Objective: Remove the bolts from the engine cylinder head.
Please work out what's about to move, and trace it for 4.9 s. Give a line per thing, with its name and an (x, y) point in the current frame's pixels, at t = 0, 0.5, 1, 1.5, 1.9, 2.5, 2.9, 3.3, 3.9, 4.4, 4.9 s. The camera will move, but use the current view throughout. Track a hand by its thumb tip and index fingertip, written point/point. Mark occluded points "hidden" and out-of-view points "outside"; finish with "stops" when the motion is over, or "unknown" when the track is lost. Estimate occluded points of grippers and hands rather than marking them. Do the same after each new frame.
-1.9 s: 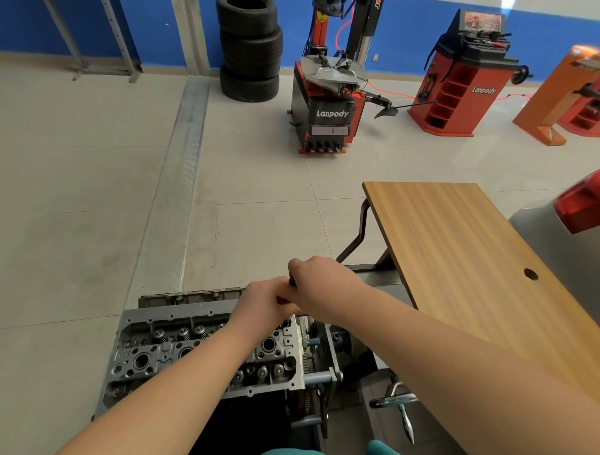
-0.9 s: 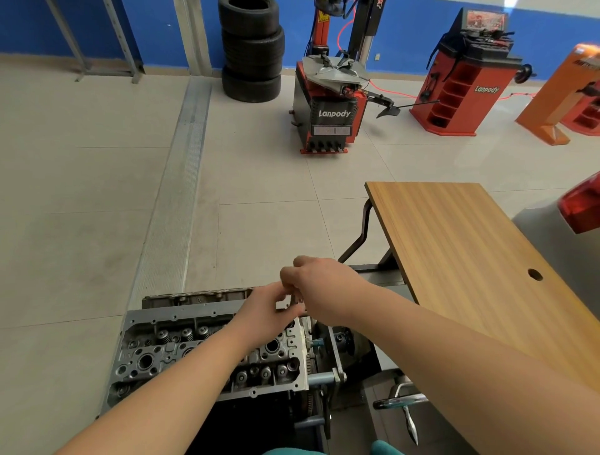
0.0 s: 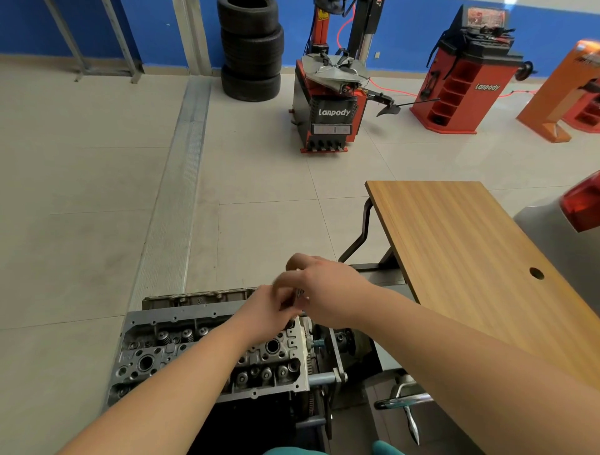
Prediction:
chrome socket extension bar: (297, 296) (297, 287) (293, 293) (294, 302) (295, 299) (309, 286) (311, 285) (264, 294) (246, 306) (248, 301) (247, 300)
left hand: (301, 305)/(299, 311) (302, 310)/(296, 307) (300, 314)/(298, 304) (298, 313)/(304, 302) (296, 322)/(306, 303) (287, 334)/(291, 323) (289, 328)/(292, 314) (237, 331)/(228, 303) (239, 348)/(225, 301) (246, 312)/(255, 287) (245, 316)/(257, 313)
right hand: (296, 300)/(280, 286) (283, 283)/(294, 270) (285, 286)/(294, 280) (299, 289)/(294, 287) (288, 287)/(298, 283) (306, 269)/(303, 263) (307, 268)/(303, 261) (262, 280)/(260, 272) (244, 290)/(246, 285) (242, 285)/(259, 287) (230, 303)/(246, 294)

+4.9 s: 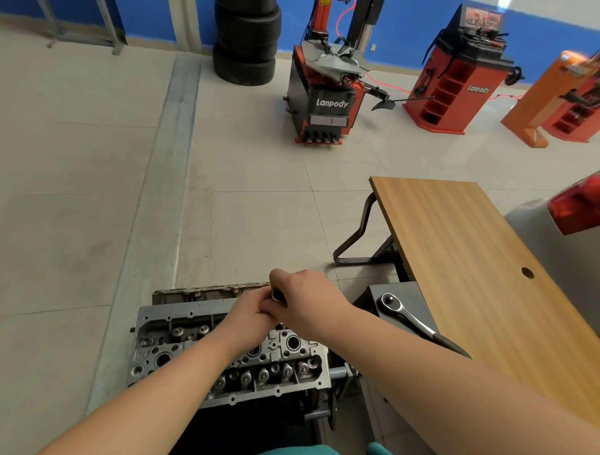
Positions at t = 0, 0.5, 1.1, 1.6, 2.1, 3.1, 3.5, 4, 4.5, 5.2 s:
ratchet wrench with red and black handle: (422, 326) (411, 311) (417, 306) (418, 316) (344, 340) (319, 410) (358, 392) (369, 438) (305, 351) (261, 432)
left hand: (275, 314)/(287, 311) (309, 294)/(296, 318) (304, 288)/(287, 317) (301, 291)/(290, 316) (305, 294)/(289, 314) (289, 304)/(293, 317) (302, 304)/(298, 311) (281, 304)/(290, 315) (300, 305)/(301, 306) (288, 316)/(291, 323)
right hand: (262, 300)/(279, 291) (406, 308)/(409, 294) (400, 315)/(400, 306) (328, 293)/(320, 285) (300, 259)/(305, 289) (285, 289)/(292, 315) (283, 285)/(303, 309) (283, 287)/(296, 317) (282, 280)/(304, 301) (276, 315)/(284, 318)

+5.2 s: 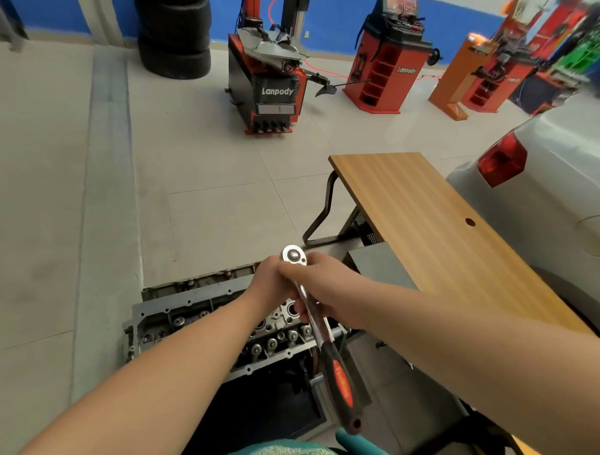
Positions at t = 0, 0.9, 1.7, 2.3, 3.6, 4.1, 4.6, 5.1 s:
ratchet wrench with red and black handle: (320, 333) (325, 221) (359, 294) (354, 286) (369, 296) (335, 253) (406, 229) (375, 266)
left hand: (287, 282)/(293, 285) (277, 276)/(282, 268) (279, 277)/(288, 268) (284, 271)/(290, 262) (276, 283)/(287, 276) (294, 268)/(284, 274) (287, 271)/(281, 279) (285, 273)/(280, 280)
right hand: (284, 274)/(290, 277) (296, 238)/(293, 232) (303, 280)/(308, 269) (308, 270)/(308, 267) (286, 259)/(271, 265) (292, 252)/(282, 261) (338, 210)/(322, 203) (369, 272)/(357, 261)

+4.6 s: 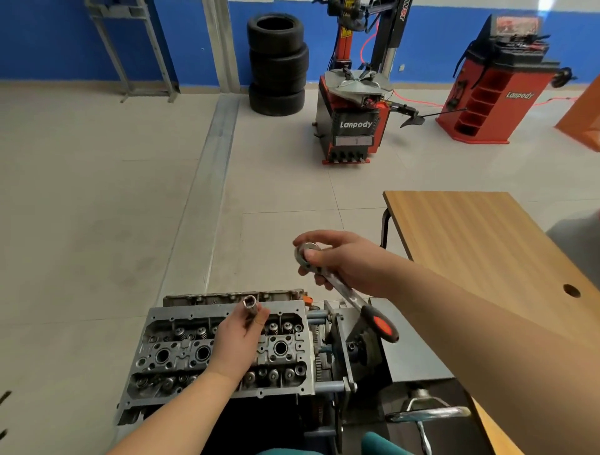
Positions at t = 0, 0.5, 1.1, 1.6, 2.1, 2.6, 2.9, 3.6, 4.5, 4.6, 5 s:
ratchet wrench with red and black handle: (347, 292) (389, 322) (398, 320) (383, 322) (383, 322) (383, 322) (383, 322) hidden hidden hidden hidden
left hand: (265, 308)/(263, 315) (264, 309)/(262, 315) (265, 310)/(262, 315) (265, 313)/(264, 320) (264, 316)/(265, 318) (263, 315)/(265, 311) (262, 318)/(259, 308) (256, 313)/(260, 312) (258, 314)/(264, 309) stops
right hand: (306, 256)/(295, 247) (385, 328)/(376, 311) (393, 327)/(392, 300) (253, 297)/(265, 296) (262, 298)/(251, 292) (265, 300)/(254, 299) (239, 287)/(263, 288) (258, 302)/(244, 302) (258, 301)/(244, 299) (244, 295)/(253, 288) (245, 301)/(251, 295)

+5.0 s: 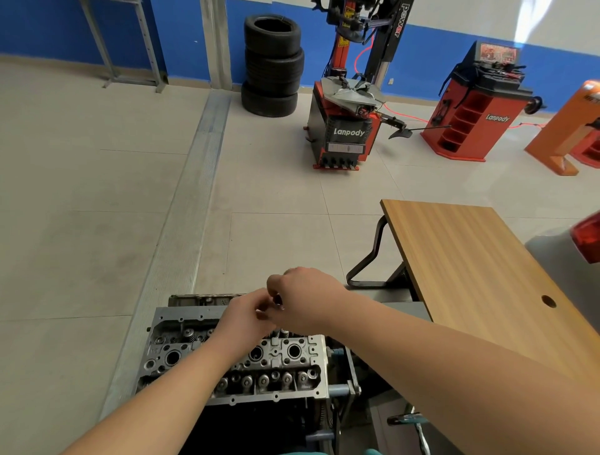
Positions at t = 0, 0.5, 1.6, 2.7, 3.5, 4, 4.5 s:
left hand: (276, 321)/(280, 313) (285, 319)/(284, 307) (287, 316)/(283, 307) (285, 318)/(285, 313) (288, 318)/(288, 309) (290, 321)/(288, 309) (282, 333)/(281, 315)
right hand: (273, 304)/(278, 298) (279, 298)/(288, 295) (268, 298)/(284, 289) (268, 301)/(265, 288) (267, 302)/(276, 294) (280, 285)/(294, 289) (282, 291)/(286, 286)

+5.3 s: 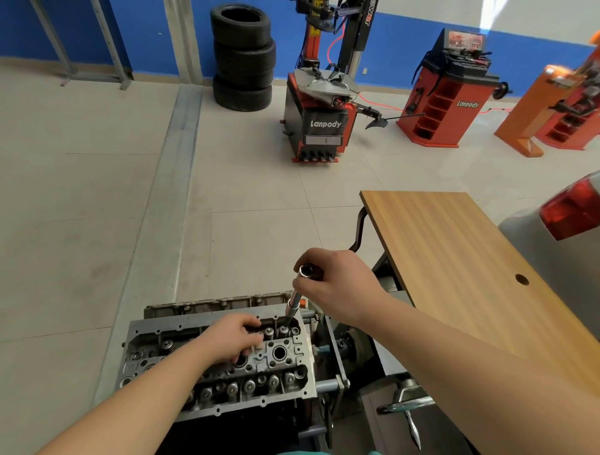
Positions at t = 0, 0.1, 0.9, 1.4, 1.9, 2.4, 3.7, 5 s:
chrome socket extension bar: (297, 293) (289, 293) (211, 317) (209, 312) (209, 320) (213, 316) (220, 320) hidden
ratchet wrench with red and black handle: hidden hidden (300, 332) (300, 332) (300, 332) (300, 332) (386, 341) (132, 317)
left hand: (260, 338)/(261, 325) (244, 323)/(248, 319) (186, 341)/(184, 320) (180, 348)/(184, 327) (189, 342)/(194, 316) (233, 326)/(237, 311) (217, 298)/(233, 300) (234, 315)/(241, 306)
right hand: (298, 276)/(295, 269) (289, 278)/(288, 269) (206, 305)/(209, 296) (195, 314)/(212, 308) (197, 316)/(213, 307) (198, 319)/(218, 306) (341, 317)/(339, 311) (206, 303)/(195, 302)

